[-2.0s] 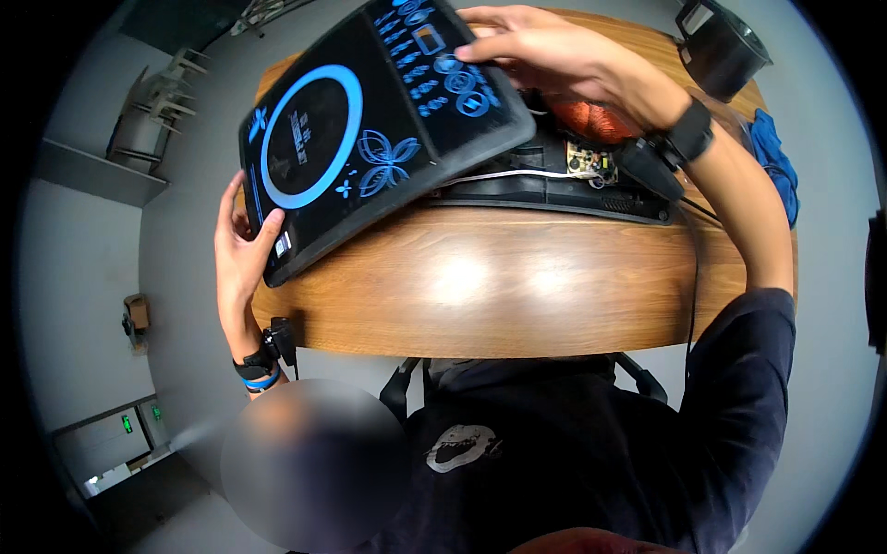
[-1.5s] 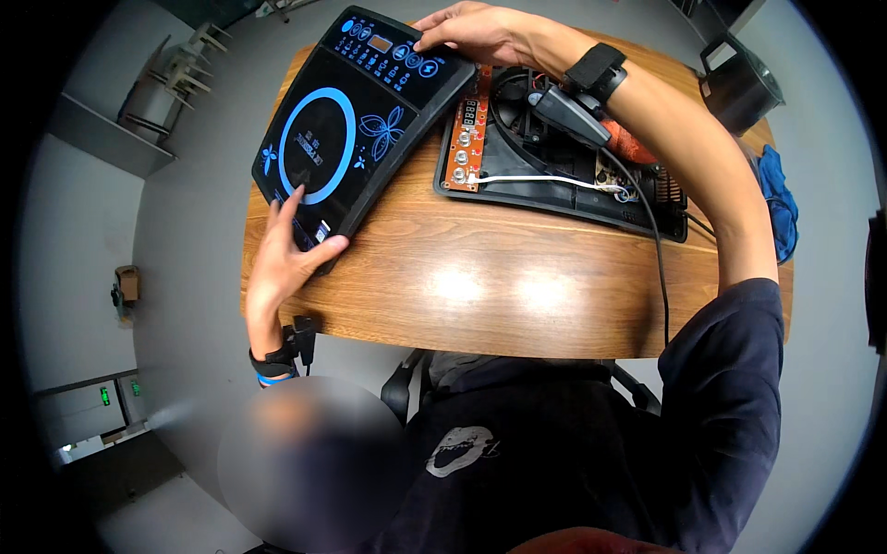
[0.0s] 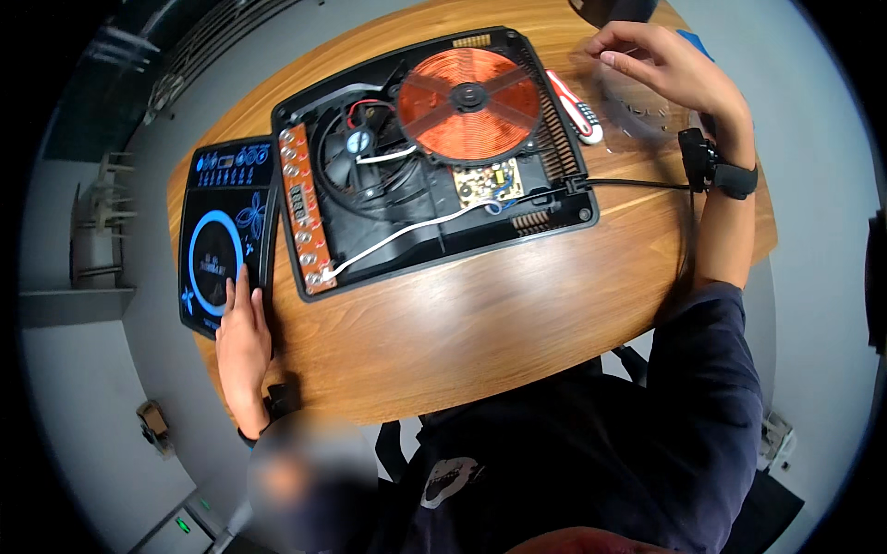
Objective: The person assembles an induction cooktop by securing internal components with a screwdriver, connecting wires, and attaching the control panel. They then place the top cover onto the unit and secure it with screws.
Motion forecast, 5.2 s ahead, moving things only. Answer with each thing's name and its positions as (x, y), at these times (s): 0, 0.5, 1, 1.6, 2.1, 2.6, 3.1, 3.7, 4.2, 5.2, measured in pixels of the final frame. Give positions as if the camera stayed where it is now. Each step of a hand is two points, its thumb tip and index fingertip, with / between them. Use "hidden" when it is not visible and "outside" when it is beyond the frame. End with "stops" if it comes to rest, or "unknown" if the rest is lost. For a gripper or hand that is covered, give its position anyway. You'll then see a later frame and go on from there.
stars-and-stripes screwdriver: (564, 94) (564, 94) (564, 94) (564, 94) (564, 94) (564, 94) (564, 94) hidden hidden (497, 129)
small silver screw: hidden hidden hidden hidden hidden (388, 201) (370, 185) (353, 187) (345, 178) (350, 170)
left hand: (255, 292)/(241, 268) (276, 235)/(267, 199) (291, 223)/(280, 180) (282, 224)/(274, 202) (342, 228)/(342, 192) (378, 213)/(373, 201) (358, 196)/(352, 186) (339, 193)/(331, 186) (339, 188)/(334, 177) (343, 180)/(328, 144)
right hand: (605, 56)/(596, 50) (627, 119)/(616, 96) (624, 109)/(620, 99) (637, 89)/(636, 86) (561, 100)/(548, 82) (405, 204)/(407, 181) (554, 54)/(549, 25) (578, 105)/(563, 70) (570, 88)/(564, 66) (498, 140)/(466, 102)

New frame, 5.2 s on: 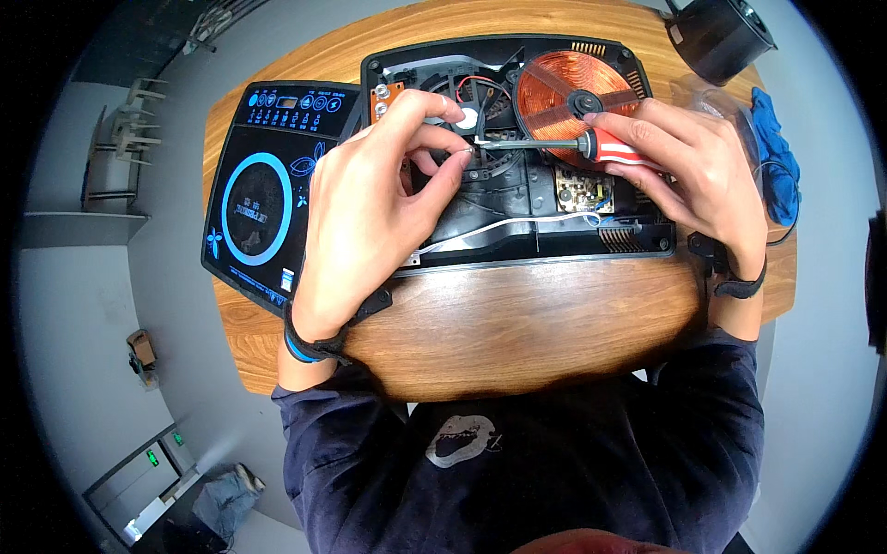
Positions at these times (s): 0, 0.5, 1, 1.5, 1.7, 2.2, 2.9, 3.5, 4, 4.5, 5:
stars-and-stripes screwdriver: (607, 147) (603, 150) (609, 144) (600, 149) (600, 147) (599, 103) (484, 41) (509, 56) (513, 60) stops
orange control circuit board: (387, 101) (387, 101) (387, 101) (387, 101) (387, 101) (389, 173) (384, 173) (370, 171) (372, 165) stops
small silver screw: (470, 150) (475, 151) (483, 152) (472, 147) (468, 143) (469, 97) hidden hidden hidden hidden hidden
left hand: (458, 157)/(454, 115) (462, 160)/(459, 113) (463, 159)/(462, 107) (459, 156)/(459, 109) (455, 158)/(449, 103) (414, 210)/(400, 142) (408, 212)/(399, 160) (397, 234)/(408, 196) (403, 241)/(411, 216) (411, 227)/(415, 203) (407, 225)/(411, 206)
right hand: (619, 164)/(603, 120) (613, 167)/(599, 126) (616, 160)/(591, 116) (615, 164)/(585, 118) (612, 162)/(590, 119) (613, 124)/(611, 86) (513, 54)/(500, 19) (538, 71)/(531, 38) (539, 75)/(538, 41) stops

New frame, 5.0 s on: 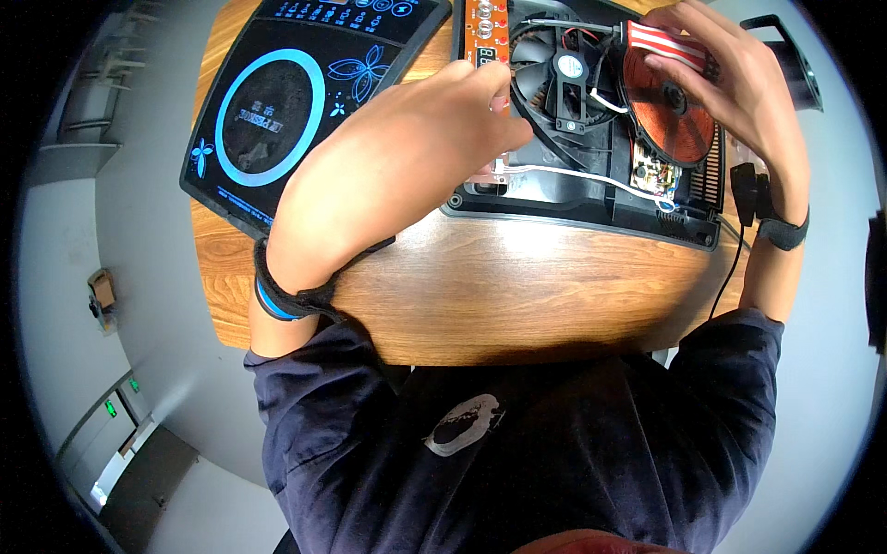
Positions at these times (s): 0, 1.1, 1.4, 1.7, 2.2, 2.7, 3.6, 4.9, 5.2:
stars-and-stripes screwdriver: (649, 39) (617, 141) (573, 147) (548, 151) (461, 164) (491, 164) (513, 144) (496, 150) (504, 149)
small silver screw: hidden (477, 172) (463, 178) (458, 181) hidden hidden hidden hidden hidden
left hand: (485, 160)/(498, 139) (430, 114)/(477, 87) (463, 114)/(487, 89) (468, 111)/(496, 83) (481, 116)/(494, 78) (480, 123)/(500, 86) (479, 116)/(492, 86) stops
right hand: (663, 59)/(666, 30) (644, 165)/(648, 111) (615, 154)/(597, 113) (603, 148)/(583, 118) (537, 185)/(462, 130) (562, 191)/(521, 103) (576, 203)/(532, 74) (525, 183)/(517, 95) (551, 206)/(517, 83)

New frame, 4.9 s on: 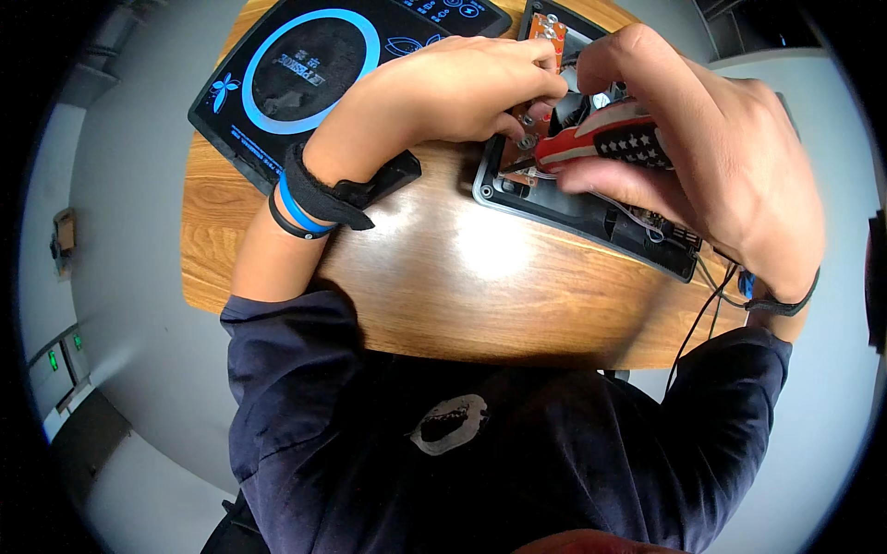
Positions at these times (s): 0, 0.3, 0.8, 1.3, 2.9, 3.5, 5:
stars-and-stripes screwdriver: (571, 147) (572, 149) (583, 149) (576, 166) (521, 279) (608, 262) (639, 213)
left hand: (513, 129)/(531, 106) (513, 127)/(533, 102) (509, 129)/(540, 98) (507, 129)/(540, 96) (506, 125)/(540, 97) (491, 168)/(487, 155) (504, 138)/(532, 127)
right hand: (587, 179)/(600, 110) (597, 204)/(598, 102) (636, 175)/(633, 124) (625, 191)/(598, 124) (555, 321)/(534, 296) (630, 296)/(619, 278) (637, 223)/(620, 188)

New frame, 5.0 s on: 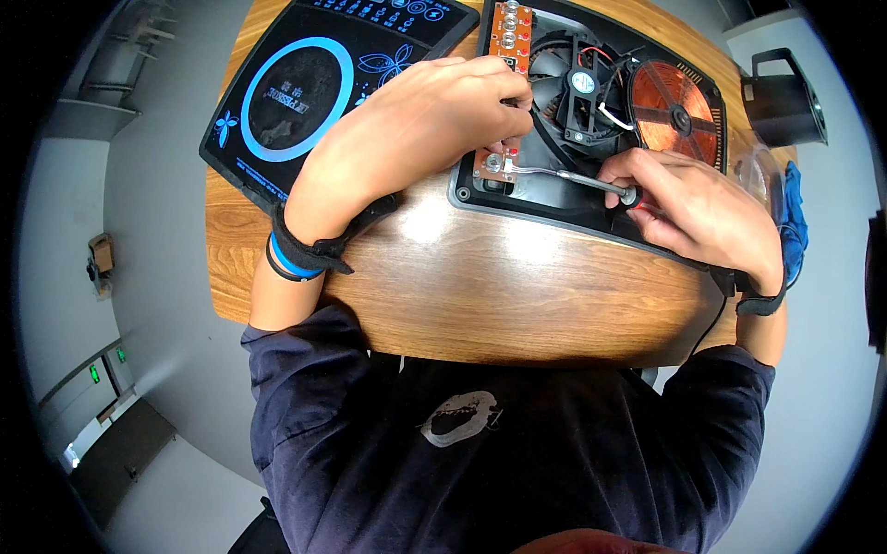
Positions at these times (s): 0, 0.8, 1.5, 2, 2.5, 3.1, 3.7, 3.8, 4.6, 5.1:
stars-and-stripes screwdriver: (638, 199) (629, 201) (587, 158) (562, 153) (564, 153) (557, 154) (511, 139) (515, 138) (516, 157) (586, 221)
left hand: (485, 137)/(510, 122) (490, 135)/(510, 118) (448, 144)/(495, 115) (454, 143)/(497, 122) unknown
right hand: (637, 211)/(612, 175) (623, 212)/(592, 178) (624, 168)/(611, 137) (607, 153)/(584, 126) (605, 156)/(579, 129) (603, 158)/(578, 131) (565, 142)/(507, 91) (562, 152)/(511, 91) (559, 228)/(550, 112) (640, 267)/(660, 209)

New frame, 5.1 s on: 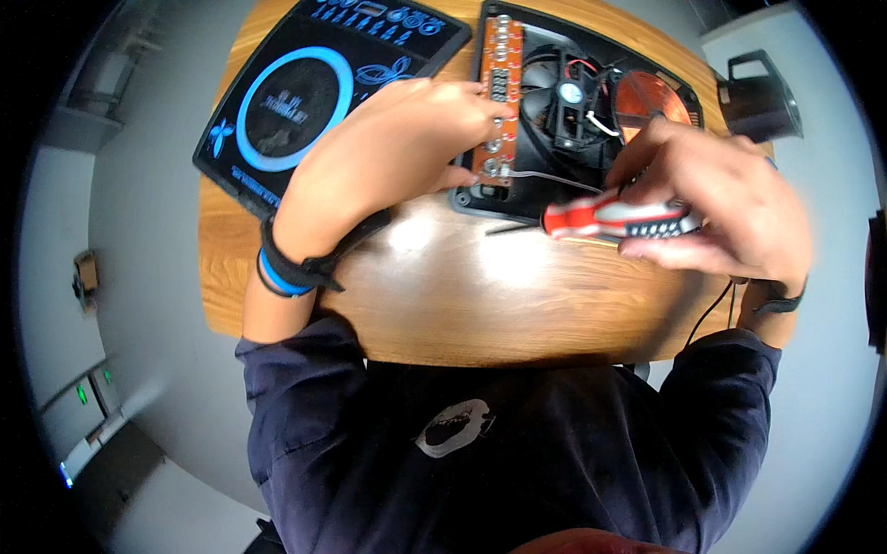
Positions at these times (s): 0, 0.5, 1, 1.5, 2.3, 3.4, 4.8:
stars-and-stripes screwdriver: (582, 219) (575, 252) (601, 260) stops
left hand: (460, 166)/(487, 128) (436, 183)/(480, 133) (440, 190)/(474, 146) (437, 190)/(466, 142) (461, 188)/(477, 140) (460, 192)/(479, 138) (565, 171)/(569, 154)
right hand: (634, 258)/(650, 203) (609, 280)/(604, 268) (696, 227)/(693, 219) (715, 177)/(720, 161) (720, 179)/(721, 169) (716, 184)/(723, 177) (600, 193)/(597, 176)

